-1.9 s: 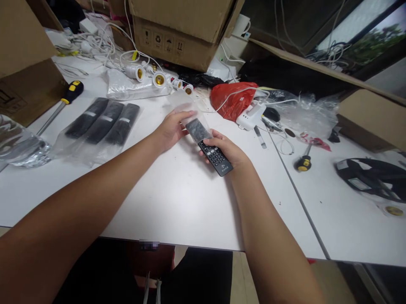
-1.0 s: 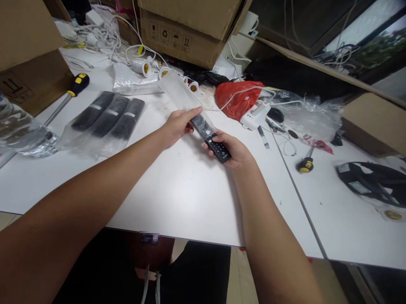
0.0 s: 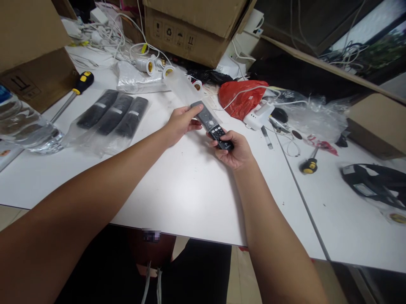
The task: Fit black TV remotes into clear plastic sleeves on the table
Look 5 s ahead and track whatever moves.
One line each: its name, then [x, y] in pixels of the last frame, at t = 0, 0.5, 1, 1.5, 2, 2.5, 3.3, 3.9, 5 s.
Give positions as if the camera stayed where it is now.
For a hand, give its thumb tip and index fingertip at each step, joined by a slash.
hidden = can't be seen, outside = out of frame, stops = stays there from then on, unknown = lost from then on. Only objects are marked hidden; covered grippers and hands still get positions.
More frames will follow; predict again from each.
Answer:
black TV remote: [211, 125] [212, 125] [210, 126] [208, 123] [207, 122] [210, 120] [212, 124] [201, 112] [198, 115]
clear plastic sleeve: [187, 95] [191, 96] [192, 103] [193, 107] [193, 107] [199, 110] [203, 117] [194, 108] [204, 117]
left hand: [205, 105]/[202, 112] [208, 107]/[205, 115] [206, 104]/[203, 112] [203, 107]/[200, 111] [199, 103]/[199, 108] [199, 105]/[198, 109] [207, 106]/[203, 113] [192, 98]/[192, 101] [189, 97]/[201, 108]
right hand: [222, 139]/[216, 129] [225, 138]/[218, 128] [219, 133]/[215, 130] [219, 136]/[215, 129] [215, 132]/[214, 134] [234, 117]/[222, 124] [244, 118]/[230, 129] [227, 118]/[227, 122] [230, 117]/[234, 120]

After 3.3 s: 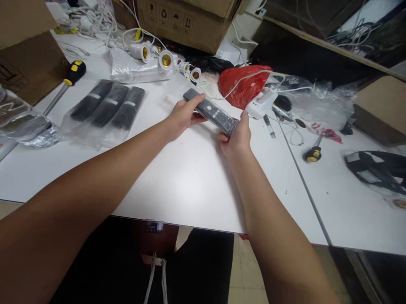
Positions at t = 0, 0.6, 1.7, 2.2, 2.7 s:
black TV remote: [211, 112] [200, 100] [197, 104] [192, 95] [183, 95]
clear plastic sleeve: [202, 106] [193, 96] [203, 105] [205, 98] [191, 106]
left hand: [206, 92]/[202, 101] [190, 85]/[190, 89] [187, 84]/[200, 96] [180, 87]/[181, 85] [175, 83]/[180, 84]
right hand: [246, 104]/[230, 118] [228, 105]/[227, 109] [231, 103]/[235, 107] [227, 110]/[231, 114] [223, 114]/[225, 115]

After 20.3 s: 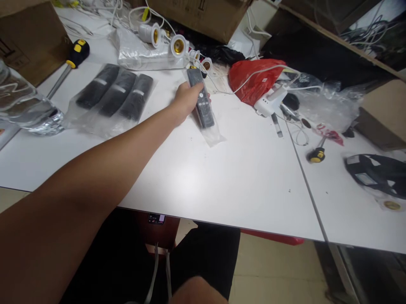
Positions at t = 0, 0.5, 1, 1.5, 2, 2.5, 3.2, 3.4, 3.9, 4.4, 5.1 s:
black TV remote: [200, 98] [200, 98] [199, 98] [206, 102] [204, 102] [205, 102] [213, 109] [216, 115] [215, 118] [220, 120] [220, 121]
clear plastic sleeve: [205, 107] [204, 108] [204, 107] [211, 114] [209, 115] [210, 115] [214, 123] [219, 127] [220, 130] [225, 131] [225, 130]
left hand: [203, 83]/[202, 87] [203, 84]/[202, 87] [202, 82]/[200, 86] [208, 84]/[208, 88] [205, 85]/[206, 88] [205, 85]/[206, 88] [217, 85]/[214, 93] [206, 78]/[207, 91] [203, 81]/[206, 95] [211, 79]/[209, 97] [214, 84]/[212, 101]

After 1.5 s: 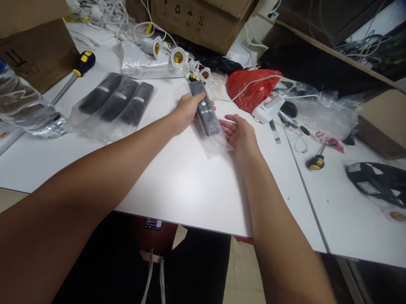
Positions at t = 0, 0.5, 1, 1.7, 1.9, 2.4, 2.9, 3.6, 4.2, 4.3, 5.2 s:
black TV remote: [204, 108] [202, 108] [203, 108] [210, 115] [213, 120] [212, 123] [217, 126] [217, 127] [216, 126] [217, 130] [220, 129]
clear plastic sleeve: [209, 119] [207, 120] [208, 121] [211, 128] [217, 133] [217, 136] [222, 136] [222, 135] [218, 131] [218, 132] [218, 126]
left hand: [206, 91]/[205, 95] [203, 92]/[204, 94] [202, 92]/[204, 95] [214, 92]/[212, 99] [203, 85]/[205, 98] [201, 88]/[204, 101] [208, 87]/[206, 103] [211, 91]/[209, 107] [204, 91]/[199, 108] [204, 90]/[199, 108] [211, 88]/[208, 100]
right hand: [232, 116]/[228, 121] [150, 248]/[143, 247] [145, 271]/[152, 279] [211, 127]/[211, 130] [216, 132]/[216, 132] [216, 131]/[213, 132] [217, 132]/[215, 134] [216, 133]/[215, 133] stops

